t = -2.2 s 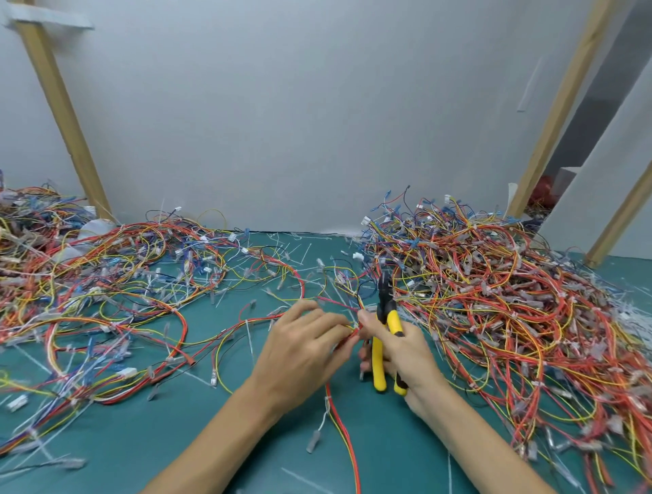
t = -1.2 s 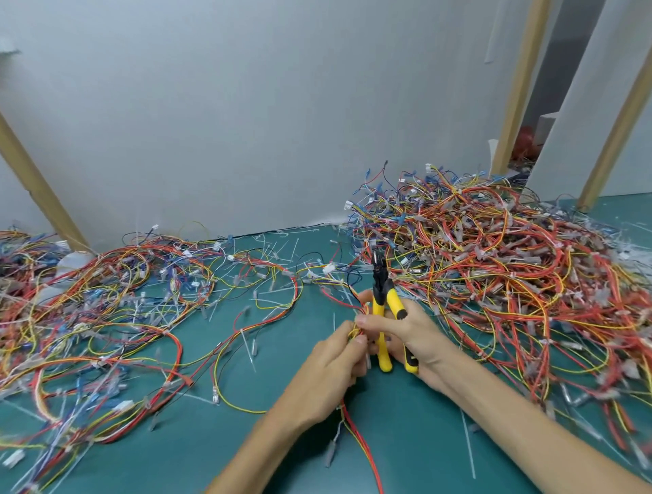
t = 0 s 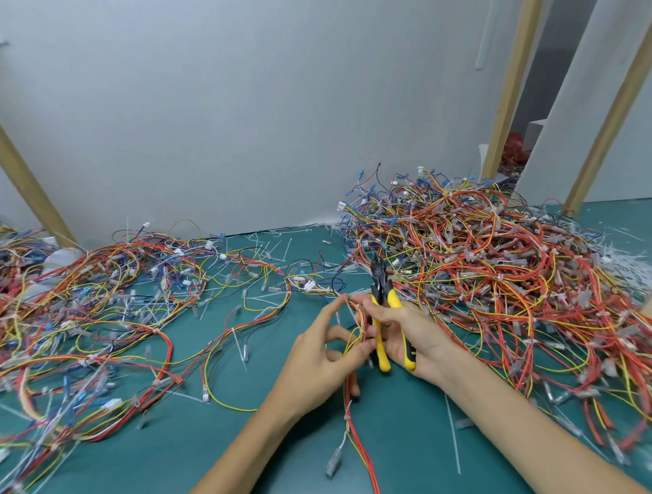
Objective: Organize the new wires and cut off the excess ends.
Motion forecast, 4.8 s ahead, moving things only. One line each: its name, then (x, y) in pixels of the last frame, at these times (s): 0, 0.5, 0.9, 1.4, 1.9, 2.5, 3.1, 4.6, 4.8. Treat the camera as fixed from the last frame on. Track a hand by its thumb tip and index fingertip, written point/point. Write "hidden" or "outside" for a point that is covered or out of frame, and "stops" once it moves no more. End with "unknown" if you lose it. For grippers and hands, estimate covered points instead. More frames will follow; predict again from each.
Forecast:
yellow-handled cutting pliers: (386, 305) (383, 305) (383, 307) (385, 305) (390, 302) (377, 291) (382, 283) (352, 312) (349, 313)
red, yellow and black wire harness: (356, 344) (352, 345) (346, 344) (347, 341) (337, 340) (322, 329) (315, 324) (308, 318) (309, 318)
left hand: (374, 344)/(353, 293) (365, 355)/(359, 306) (358, 349)/(342, 289) (347, 326)/(360, 311) (349, 317)/(369, 312) (336, 328)/(341, 324) (329, 313)/(336, 322) (321, 313)/(329, 318) (323, 317)/(332, 322)
right hand: (359, 306)/(345, 303) (355, 319)/(345, 304) (347, 314)/(355, 308) (356, 315)/(356, 303) (372, 299)/(355, 295) (360, 303)/(361, 291) (376, 281)/(360, 281) (362, 341)/(352, 295) (357, 341)/(348, 298)

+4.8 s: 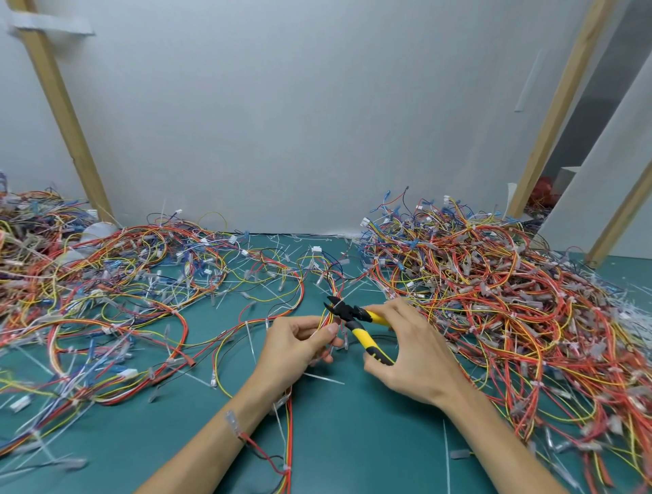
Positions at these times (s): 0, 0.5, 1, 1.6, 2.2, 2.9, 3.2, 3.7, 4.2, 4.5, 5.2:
red, yellow and black wire harness: (322, 325) (322, 326) (324, 327) (317, 331) (322, 332) (327, 334) (327, 334) (325, 337) stops
left hand: (335, 326)/(343, 332) (335, 325)/(342, 332) (336, 326)/(343, 334) (320, 307)/(334, 332) (327, 318)/(335, 333) (330, 320)/(337, 337) (330, 320)/(337, 338) (325, 317)/(339, 335) (320, 315)/(330, 349) stops
right hand: (365, 354)/(361, 312) (365, 357)/(361, 327) (367, 357)/(363, 328) (359, 352)/(358, 331) (348, 341)/(354, 326) (350, 337)/(366, 338) (350, 339)/(365, 336) (351, 340)/(364, 335) (352, 346)/(361, 312) (362, 346)/(365, 322) (366, 350)/(364, 316)

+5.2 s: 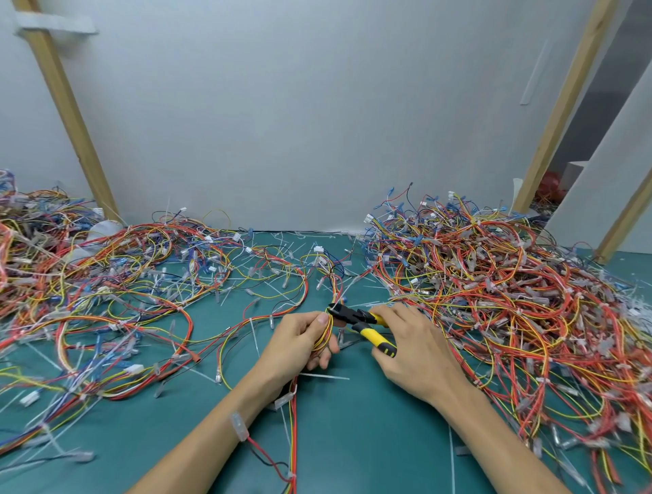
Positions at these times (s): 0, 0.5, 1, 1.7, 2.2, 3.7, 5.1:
yellow-handled cutting pliers: (365, 325) (365, 326) (362, 327) (367, 329) (371, 329) (373, 330) (390, 318)
red, yellow and black wire harness: (324, 334) (325, 333) (323, 333) (326, 336) (329, 336) (337, 342) (334, 346)
left hand: (325, 312)/(337, 344) (325, 311)/(336, 343) (324, 313)/(331, 347) (327, 316)/(334, 350) (331, 318)/(341, 342) (340, 327)/(344, 356) (339, 324)/(344, 338)
right hand: (370, 346)/(368, 312) (357, 340)/(366, 328) (358, 340)/(373, 334) (360, 341)/(382, 341) (365, 340)/(383, 338) (366, 342)/(375, 330) (384, 319)/(399, 347)

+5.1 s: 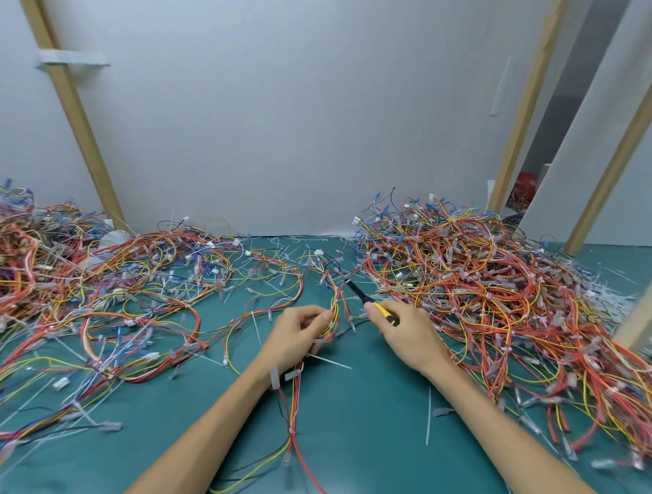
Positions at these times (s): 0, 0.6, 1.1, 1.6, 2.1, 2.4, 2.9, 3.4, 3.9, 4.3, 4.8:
yellow-handled cutting pliers: (374, 304) (377, 295) (390, 286) (389, 285) (394, 283) (356, 312) (211, 479) (290, 326) (342, 306) (391, 280) (366, 306)
red, yellow and black wire harness: (326, 330) (311, 346) (304, 355) (311, 345) (303, 254) (286, 289) (296, 278) (290, 277) (311, 299) (312, 310) (327, 315)
left hand: (329, 311)/(335, 324) (302, 317)/(318, 323) (284, 357)/(295, 362) (310, 354)/(310, 362) (309, 261)/(309, 260) (294, 297)/(295, 295) (298, 281)/(300, 283) (292, 279)/(294, 281) (311, 319)/(305, 326) (309, 318)/(304, 325) (325, 313)/(329, 320)
right hand: (368, 304)/(383, 329) (373, 299)/(376, 297) (387, 290)/(387, 294) (386, 290)/(386, 293) (392, 287)/(390, 293) (353, 317)/(361, 297) outside/(187, 464) (276, 331)/(286, 314) (339, 310)/(343, 293) (387, 284)/(390, 283) (361, 313)/(369, 305)

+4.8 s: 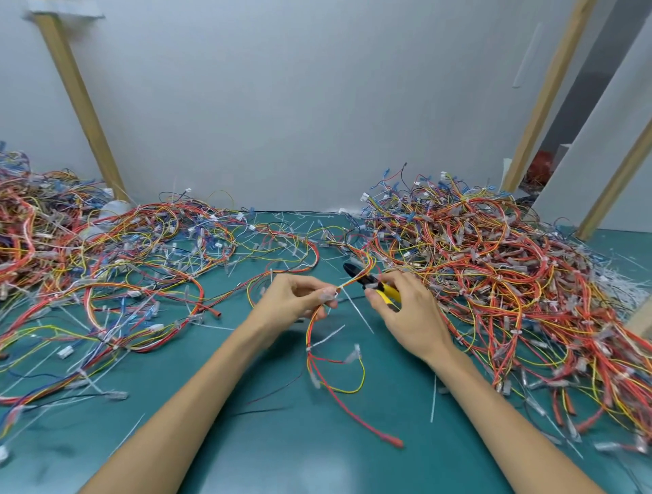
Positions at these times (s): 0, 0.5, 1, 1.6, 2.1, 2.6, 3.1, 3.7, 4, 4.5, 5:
yellow-handled cutting pliers: (374, 285) (384, 286) (368, 291) (367, 291) (365, 294) (370, 292) (373, 296) (370, 295) stops
red, yellow and black wire harness: (334, 292) (330, 296) (322, 291) (326, 294) (329, 299) (337, 299) (347, 298) (342, 298) stops
left hand: (333, 291)/(336, 298) (327, 296)/(334, 305) (321, 285)/(326, 294) (323, 294)/(328, 299) (329, 293)/(332, 299) (338, 297)/(342, 296) (351, 302)/(343, 302) (343, 287)/(351, 297) (343, 289)/(346, 295) (345, 292)/(349, 298) (341, 300)/(343, 300)
right hand: (369, 292)/(377, 284) (374, 293)/(385, 283) (365, 304)/(374, 280) (364, 309)/(373, 281) (359, 309)/(368, 286) (367, 303)/(371, 284) (376, 294)/(392, 315) (371, 295)/(382, 311) (365, 302)/(366, 293) (362, 302)/(366, 296) (360, 308)/(367, 294)

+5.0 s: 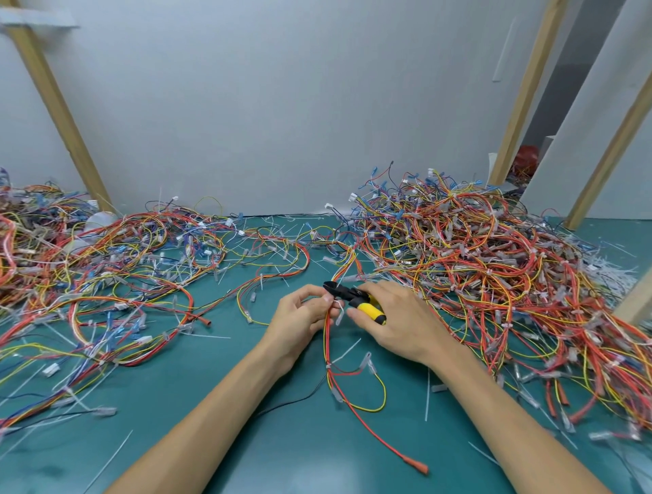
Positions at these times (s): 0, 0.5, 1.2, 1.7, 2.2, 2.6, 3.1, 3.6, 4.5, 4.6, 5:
right hand: (350, 309)/(357, 295) (352, 312)/(356, 293) (350, 313)/(356, 292) (350, 313)/(356, 297) (350, 313)/(358, 297) (352, 315)/(368, 313) (355, 314)/(367, 305) (355, 315)/(363, 297) (359, 316)/(362, 293) (358, 316)/(362, 296) (361, 314)/(365, 302)

